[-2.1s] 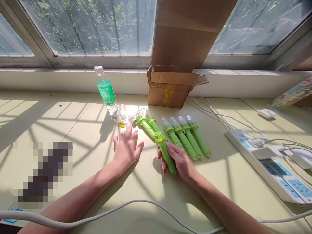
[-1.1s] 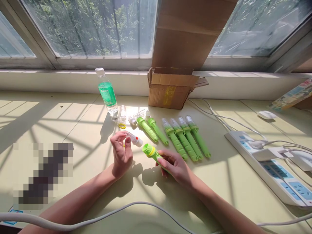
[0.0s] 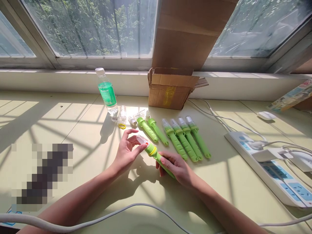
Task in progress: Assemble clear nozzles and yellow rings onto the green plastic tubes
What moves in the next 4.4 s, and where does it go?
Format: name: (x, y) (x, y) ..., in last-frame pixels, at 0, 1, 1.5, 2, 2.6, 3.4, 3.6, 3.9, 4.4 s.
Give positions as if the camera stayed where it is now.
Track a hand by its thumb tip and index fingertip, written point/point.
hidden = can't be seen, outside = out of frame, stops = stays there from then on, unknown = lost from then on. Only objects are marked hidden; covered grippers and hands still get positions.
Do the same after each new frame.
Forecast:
green plastic tube with yellow collar: (161, 162) (165, 159) (166, 159) (166, 159) (165, 158) (165, 159) (165, 158) (168, 152) (163, 156)
white insert with red dot: (143, 141) (151, 135) (151, 136) (151, 135) (151, 136) (151, 136) (151, 136) (152, 133) (142, 143)
clear plastic nozzle cap: hidden hidden hidden hidden hidden hidden (135, 112) (137, 118) (140, 142)
left hand: (147, 144)/(138, 134) (135, 125)/(137, 116) (133, 125)/(137, 121) (139, 125)/(139, 120) (138, 118)/(140, 119) (137, 119)/(140, 114) (137, 111)/(138, 109) (125, 107)/(130, 110) (149, 140)/(144, 143)
right hand: (159, 159)/(158, 167) (159, 159)/(158, 157) (159, 159)/(159, 158) (159, 159)/(158, 157) (159, 159)/(157, 156) (159, 159)/(158, 157) (159, 159)/(158, 158) (162, 153)/(160, 147) (164, 160)/(161, 156)

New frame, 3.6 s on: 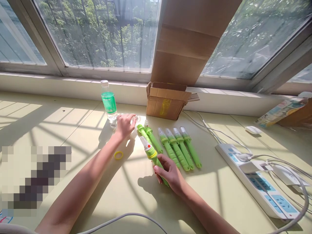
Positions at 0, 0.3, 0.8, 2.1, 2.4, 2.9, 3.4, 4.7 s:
green plastic tube with yellow collar: (159, 166) (162, 160) (157, 164) (158, 160) (159, 161) (158, 160) (157, 168) (153, 171)
white insert with red dot: (146, 144) (148, 141) (138, 150) (139, 147) (140, 146) (138, 150) (139, 156) hidden
clear plastic nozzle cap: (134, 120) (134, 126) (136, 149) (137, 146) (138, 144) (136, 149) (138, 156) (135, 163)
left hand: (135, 119)/(136, 117) (124, 116)/(128, 119) (144, 148)/(139, 150) (145, 146)/(140, 142) (145, 149)/(140, 140) (141, 143)/(139, 147) (138, 144)/(138, 147) (138, 145)/(137, 150)
right hand: (153, 166)/(152, 165) (156, 161)/(155, 154) (158, 168)/(155, 163) (158, 164)/(157, 157) (156, 165)/(156, 157) (161, 162)/(157, 157) (153, 168)/(153, 175) (151, 175)/(148, 168)

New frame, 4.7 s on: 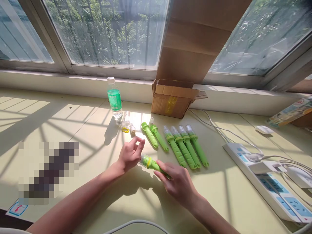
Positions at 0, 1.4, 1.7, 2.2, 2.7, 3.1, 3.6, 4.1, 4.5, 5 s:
green plastic tube with yellow collar: (159, 168) (163, 170) (163, 163) (163, 165) (162, 167) (161, 164) (160, 166) (159, 170) (160, 166) (170, 150)
clear plastic nozzle cap: (141, 159) hidden (142, 158) (143, 159) (142, 160) (141, 161) (143, 161) (149, 149) (154, 141) (160, 130)
left hand: (145, 142)/(143, 147) (148, 156)/(150, 154) (146, 141)/(146, 149) (147, 144)/(145, 151) (148, 151)/(149, 146) (148, 142)/(147, 153) (148, 147)/(146, 148) (149, 156)/(148, 155) (147, 155)/(149, 148) (147, 149)/(152, 138)
right hand: (157, 172)/(154, 165) (158, 171)/(161, 181) (163, 164)/(158, 160) (161, 167)/(157, 160) (159, 168)/(155, 162) (164, 165)/(155, 160) (159, 169)/(158, 165) (157, 171)/(155, 174) (158, 168)/(154, 163) (171, 157)/(172, 143)

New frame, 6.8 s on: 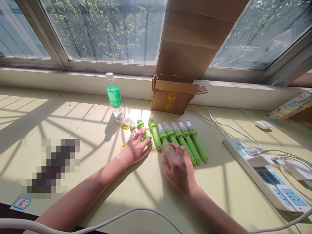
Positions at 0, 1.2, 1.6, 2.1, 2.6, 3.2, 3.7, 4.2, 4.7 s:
green plastic tube: (155, 135) (155, 136) (154, 137) (155, 138) (155, 138) (157, 142) (157, 145) (160, 152) (161, 152)
yellow plastic ring: (123, 148) (123, 148) (123, 148) (123, 148) hidden hidden hidden hidden (149, 143)
left hand: (149, 148)/(152, 139) (149, 148)/(152, 139) (149, 148)/(152, 140) (149, 148)/(152, 140) (147, 143)/(145, 132) (142, 139)/(138, 128) (126, 145)/(126, 140) (143, 144)/(145, 138) (143, 145)/(149, 137)
right hand: (166, 155)/(163, 146) (160, 161)/(155, 149) (160, 161)/(156, 151) (159, 161)/(156, 152) (160, 161)/(156, 149) (161, 160)/(160, 158) (161, 159)/(165, 163) (164, 162)/(162, 149) (163, 163)/(161, 147)

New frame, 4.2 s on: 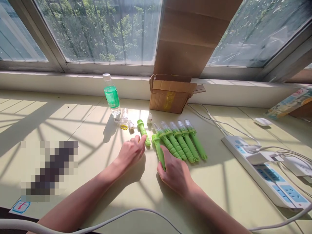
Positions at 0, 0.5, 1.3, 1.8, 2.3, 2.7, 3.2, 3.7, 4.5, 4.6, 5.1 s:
yellow plastic ring: hidden (147, 143) (152, 154) (150, 147) (150, 145) stops
left hand: (141, 145)/(144, 138) (142, 146)/(148, 137) (151, 156)/(148, 159) (149, 150)/(150, 150) (147, 147)/(149, 145) (148, 148)/(149, 143) (149, 149)/(150, 142) (143, 147)/(154, 140) (146, 147)/(153, 143) (145, 147)/(153, 141) (147, 148)/(154, 140)

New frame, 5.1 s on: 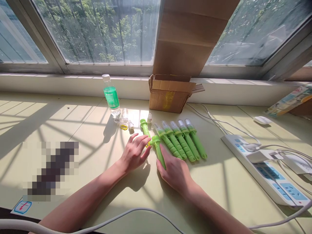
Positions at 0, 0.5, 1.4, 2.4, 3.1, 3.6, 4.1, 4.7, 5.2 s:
yellow plastic ring: (149, 144) (152, 156) hidden (151, 146) (147, 151) (149, 150) (151, 149) (149, 144) (148, 144)
left hand: (147, 148)/(154, 139) (145, 147)/(152, 141) (147, 151)/(154, 149) (148, 149)/(154, 144) (147, 153)/(144, 154) (144, 151)/(150, 151) (150, 151)/(150, 149) stops

